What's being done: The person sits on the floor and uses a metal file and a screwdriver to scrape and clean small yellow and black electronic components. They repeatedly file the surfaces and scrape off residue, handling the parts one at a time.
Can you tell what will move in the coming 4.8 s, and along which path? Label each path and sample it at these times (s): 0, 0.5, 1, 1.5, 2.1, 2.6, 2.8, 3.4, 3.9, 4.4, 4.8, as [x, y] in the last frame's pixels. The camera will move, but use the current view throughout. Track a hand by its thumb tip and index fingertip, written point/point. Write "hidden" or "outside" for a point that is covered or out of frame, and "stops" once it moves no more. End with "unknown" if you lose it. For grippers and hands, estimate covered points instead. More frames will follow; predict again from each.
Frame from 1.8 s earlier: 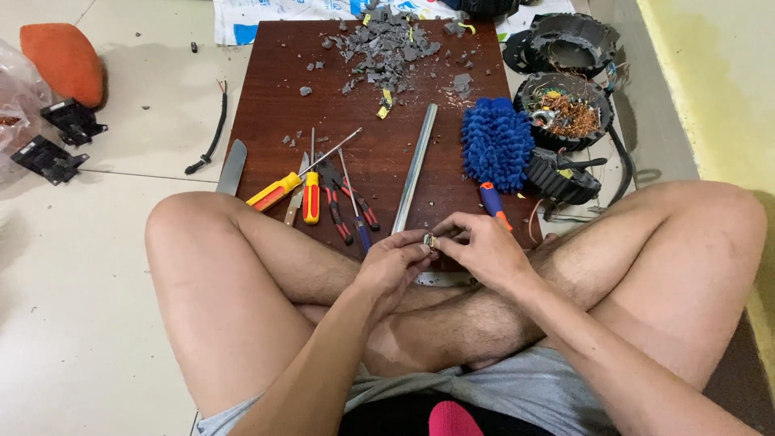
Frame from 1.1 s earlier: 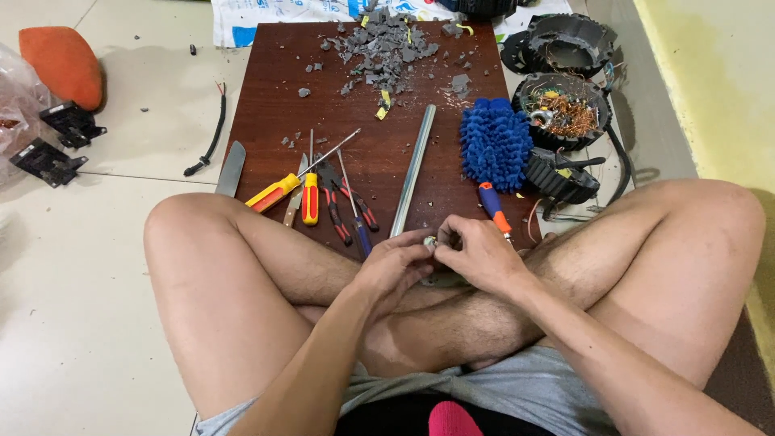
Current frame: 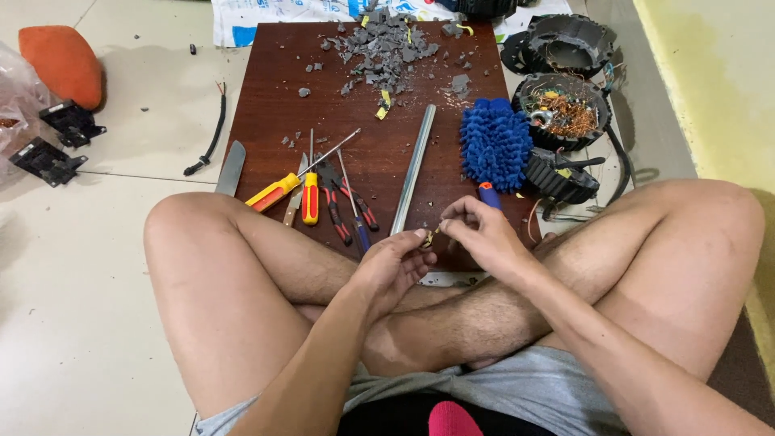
small yellow and black coil component: [426, 239] [429, 237] [434, 243] [424, 233] [418, 234] [419, 232] [419, 233] [419, 234] [417, 240] [406, 240] [412, 246]
left hand: [425, 230]/[427, 235] [428, 232]/[428, 234] [432, 238]/[430, 242] [419, 219]/[419, 230] [414, 226]/[412, 229] [422, 227]/[420, 230] [420, 227]/[417, 230] [418, 228]/[415, 233] [419, 228]/[417, 233] [410, 223]/[409, 231] [423, 232]/[420, 237]
right hand: [446, 226]/[445, 223] [438, 240]/[438, 231] [435, 248]/[442, 245] [440, 238]/[443, 234] [461, 222]/[455, 222] [442, 231]/[439, 230] [439, 239]/[432, 238] [443, 234]/[440, 240] [436, 245]/[431, 235] [443, 233]/[437, 229] [449, 221]/[447, 214]

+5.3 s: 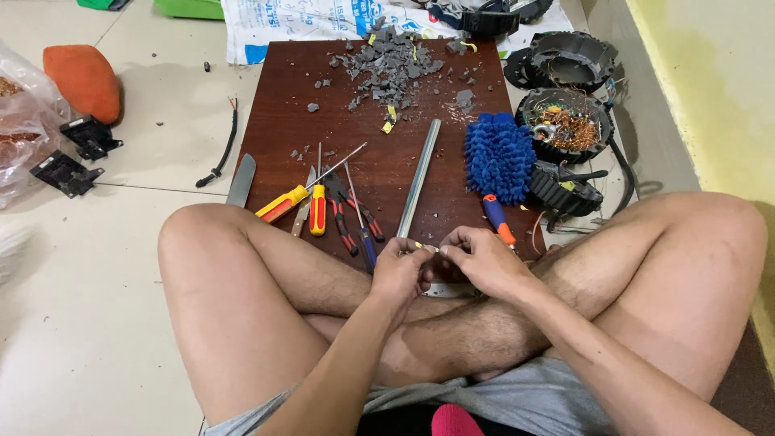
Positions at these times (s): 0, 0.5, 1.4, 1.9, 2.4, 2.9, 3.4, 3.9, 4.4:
small yellow and black coil component: [423, 253] hidden hidden hidden hidden hidden hidden [423, 259] [436, 244]
short piece of copper wire: hidden hidden hidden hidden [442, 245] [474, 215] [558, 137] hidden hidden
left hand: [431, 247]/[421, 248] [437, 256]/[434, 256] [434, 260]/[436, 263] [433, 261]/[434, 271] [429, 252]/[431, 260] [420, 248]/[423, 261] [424, 255]/[426, 264] [427, 244]/[427, 251] [431, 250]/[427, 241]
right hand: [447, 253]/[442, 255] [448, 256]/[443, 260] [443, 258]/[444, 265] [447, 256]/[447, 263] [449, 243]/[445, 250] [486, 213]/[476, 213] [587, 122]/[579, 120] [441, 252]/[436, 233] [447, 253]/[443, 242]

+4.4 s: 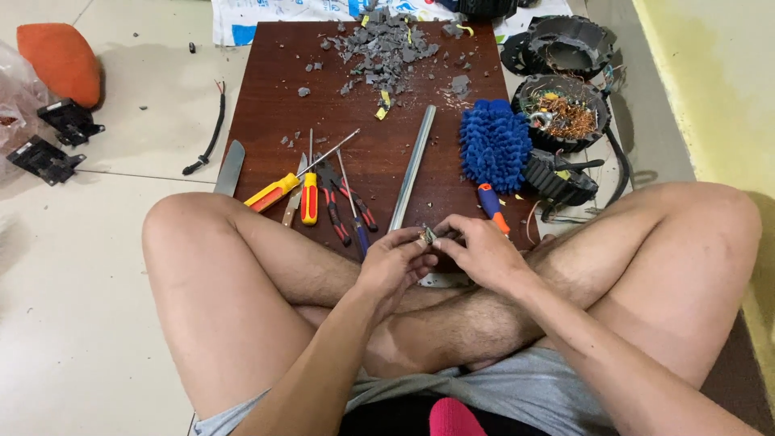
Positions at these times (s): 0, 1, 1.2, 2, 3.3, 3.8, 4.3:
small yellow and black coil component: [429, 237] [434, 243] [434, 247] [431, 241] [458, 209] [435, 209] [448, 214]
left hand: [424, 243]/[420, 234] [434, 241]/[430, 240] [436, 244]/[430, 239] [430, 251]/[422, 232] [366, 236]/[362, 218] [330, 200]/[320, 198] [311, 195]/[297, 199]
right hand: [440, 246]/[436, 235] [443, 241]/[439, 237] [445, 242]/[438, 239] [450, 237]/[434, 228] [463, 200]/[462, 207] [437, 199]/[435, 206] [452, 209]/[446, 215]

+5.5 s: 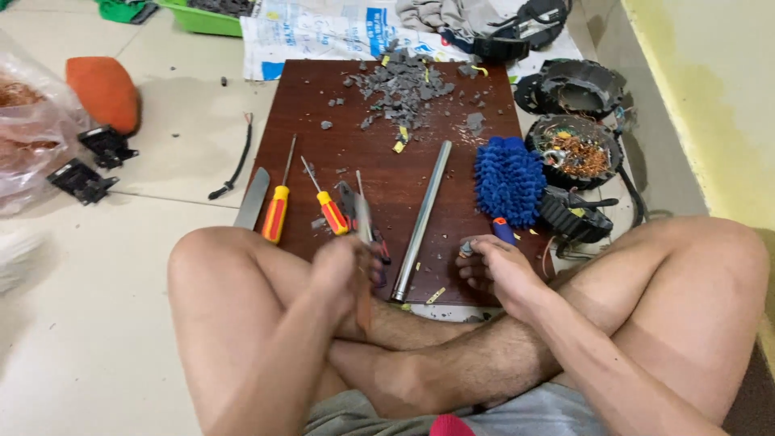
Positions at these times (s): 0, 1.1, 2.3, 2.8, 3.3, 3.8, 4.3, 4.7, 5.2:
small yellow and black coil component: [466, 249] [491, 240] [481, 234] [483, 241] [488, 249] [482, 248] [474, 249] [471, 253] [473, 260]
knife with wooden handle: [362, 260] [453, 335] [471, 256] [476, 255] [481, 254] [477, 249] [465, 243] [419, 295] [425, 274]
left hand: [363, 242]/[377, 246] [473, 278]/[478, 279] [467, 268]/[463, 267] [471, 261]/[465, 238] [477, 268]/[482, 240] [471, 262]/[480, 240] [465, 252]/[471, 238] [460, 254]/[457, 241] [465, 263]/[470, 259]
right hand: [474, 244]/[462, 242] [502, 232]/[486, 224] [495, 231]/[483, 223] [495, 225]/[487, 242] [494, 225]/[496, 251] [489, 228]/[496, 250] [475, 228]/[479, 245] [477, 232]/[479, 248] [472, 229]/[475, 260]

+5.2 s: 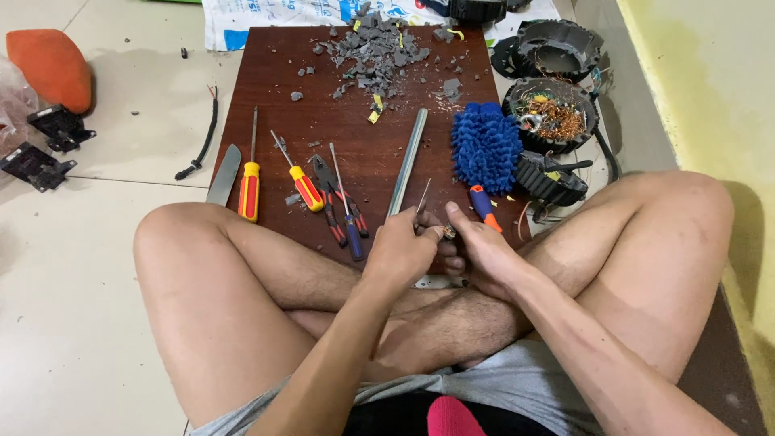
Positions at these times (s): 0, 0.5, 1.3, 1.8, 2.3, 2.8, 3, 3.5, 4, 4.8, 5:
small yellow and black coil component: [448, 231] [444, 238] [432, 236] [435, 237] [434, 233] [429, 240] [426, 240] [448, 243] [427, 235] stops
knife with wooden handle: [400, 248] [395, 266] [389, 278] [414, 274] [403, 272] [398, 281] [403, 283] [396, 273] [396, 279] [403, 286] [403, 285]
left hand: [439, 235]/[445, 232] [429, 233]/[434, 237] [417, 222]/[417, 233] [411, 219]/[415, 228] [424, 221]/[423, 226] [419, 229]/[420, 229] [416, 229]/[414, 229] [398, 213]/[398, 217] [410, 218]/[409, 219] [418, 225]/[418, 230] [417, 225]/[415, 229]
right hand: [446, 200]/[450, 232] [436, 211]/[438, 242] [426, 233]/[436, 240] [427, 240]/[427, 236] [431, 235]/[433, 228] [427, 245]/[426, 238] [426, 252]/[424, 237] [458, 241]/[440, 218] [424, 237]/[426, 235] [432, 228]/[431, 226] [434, 232]/[429, 229]

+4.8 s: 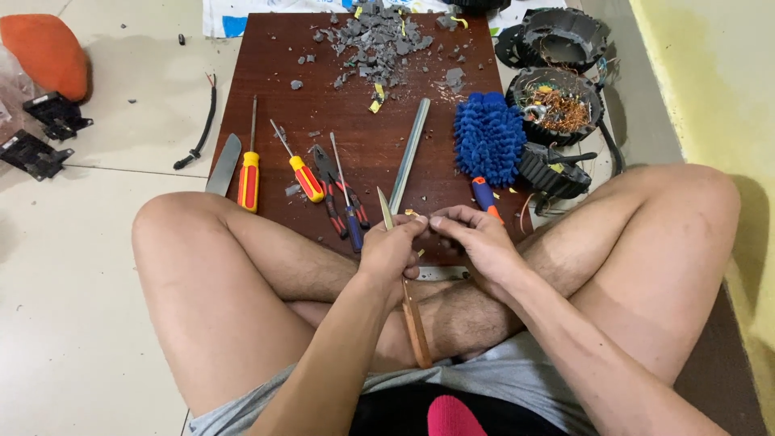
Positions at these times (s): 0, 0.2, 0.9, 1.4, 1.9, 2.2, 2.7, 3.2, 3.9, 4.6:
small yellow and black coil component: [425, 223] [426, 222] [415, 220] [416, 221] [399, 207] [426, 223] [420, 229] [421, 231] [422, 230] [411, 224]
knife with wooden handle: [403, 280] [403, 278] [393, 275] [400, 277] [391, 263] [392, 281] [389, 278] stops
left hand: [419, 218]/[418, 223] [418, 218]/[416, 222] [407, 215]/[407, 218] [414, 219]/[415, 221] [388, 203]/[390, 207] [422, 231]/[423, 232] [422, 235]/[418, 224] [418, 239]/[420, 225] [416, 240]/[421, 227] [408, 236]/[413, 225]
right hand: [433, 221]/[431, 219] [434, 225]/[429, 222] [430, 221]/[425, 225] [438, 225]/[433, 229] [452, 229]/[450, 227] [437, 218]/[427, 223] [438, 223]/[433, 213] [434, 231]/[435, 224] [428, 238]/[421, 229] [456, 215]/[448, 218]

